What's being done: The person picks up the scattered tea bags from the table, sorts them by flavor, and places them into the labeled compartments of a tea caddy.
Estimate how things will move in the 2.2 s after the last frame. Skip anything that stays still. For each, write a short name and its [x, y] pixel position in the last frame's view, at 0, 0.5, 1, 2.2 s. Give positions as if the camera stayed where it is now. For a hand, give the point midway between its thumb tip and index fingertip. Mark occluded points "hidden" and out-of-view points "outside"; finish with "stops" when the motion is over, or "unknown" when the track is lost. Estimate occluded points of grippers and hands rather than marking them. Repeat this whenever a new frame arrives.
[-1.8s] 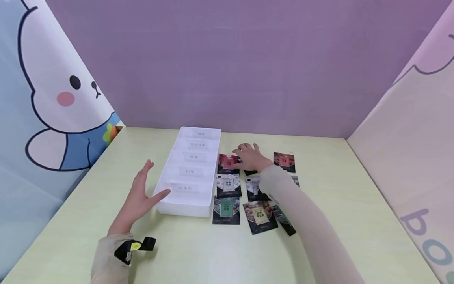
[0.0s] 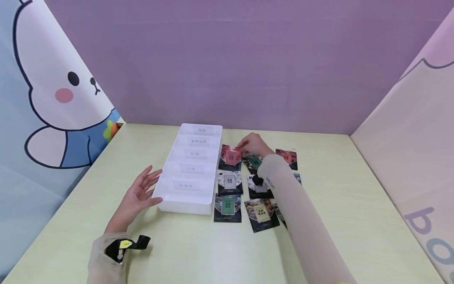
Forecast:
red tea bag: [231, 157] [234, 155] [236, 150] [233, 134]
right hand: [237, 149] [243, 146] [246, 142] [243, 126]

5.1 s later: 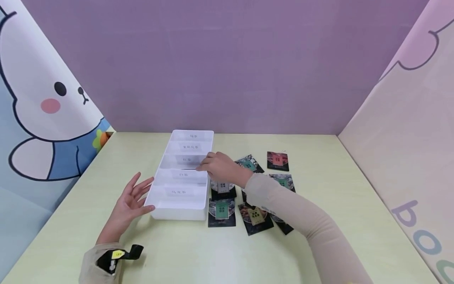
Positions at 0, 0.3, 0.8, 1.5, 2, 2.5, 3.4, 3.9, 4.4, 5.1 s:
green floral tea bag: [249, 165] [249, 165] [249, 165] [249, 165] [248, 166] [249, 165] [246, 161] [244, 158] [243, 150] [237, 137]
right hand: [200, 169] [200, 170] [216, 168] [239, 162] [245, 163] [247, 164] [248, 152] [248, 147] [249, 140] [245, 128]

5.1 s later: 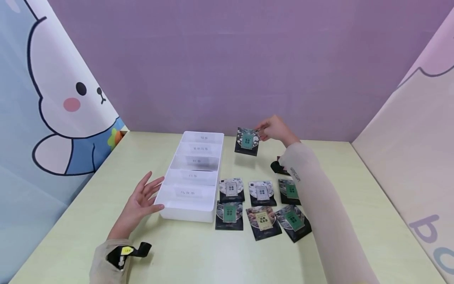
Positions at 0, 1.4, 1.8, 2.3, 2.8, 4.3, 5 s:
green floral tea bag: [248, 140] [213, 136] [208, 142] [207, 152] [204, 156] hidden hidden
right hand: [255, 132] [222, 128] [216, 134] [213, 148] [211, 157] [237, 160] [272, 158]

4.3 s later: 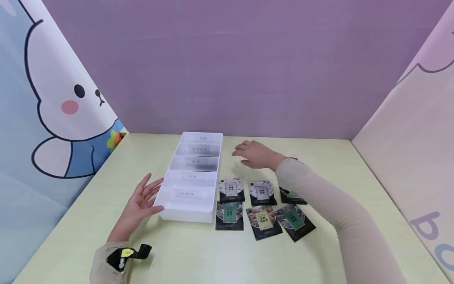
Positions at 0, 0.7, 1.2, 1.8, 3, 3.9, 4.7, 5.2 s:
red tea bag: [288, 165] [288, 165] [287, 164] [288, 159] [275, 154] [254, 151] [223, 146] [203, 148]
right hand: [236, 159] [272, 157] [286, 163] [288, 156] [282, 145] [262, 143] [232, 137] [210, 139]

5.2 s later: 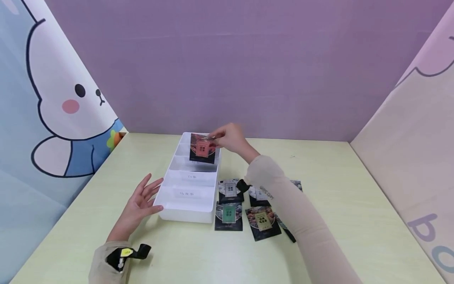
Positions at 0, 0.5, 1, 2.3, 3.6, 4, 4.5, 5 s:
red tea bag: [203, 148] [190, 159] [189, 167] [188, 170] [192, 171] stops
right hand: [210, 140] [195, 150] [192, 163] [196, 174] [230, 184] [230, 187] [229, 181] [234, 176]

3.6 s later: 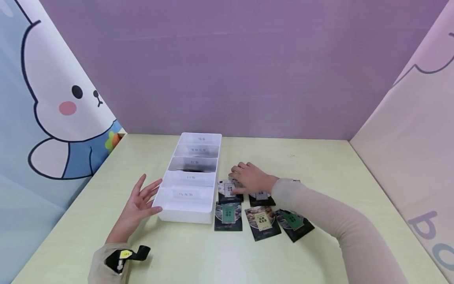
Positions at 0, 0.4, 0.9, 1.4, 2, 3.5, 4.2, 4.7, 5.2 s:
white tea bag: [230, 190] [230, 188] [231, 184] [232, 183] [235, 179] [218, 158] [195, 171] [191, 190] [190, 197]
left hand: [151, 189] [151, 189] [151, 189] [152, 190] [151, 190] [151, 190] [147, 192] [144, 195] [143, 195]
right hand: [229, 184] [230, 187] [229, 181] [233, 176] [238, 168] [224, 146] [203, 162] [197, 184] [197, 197]

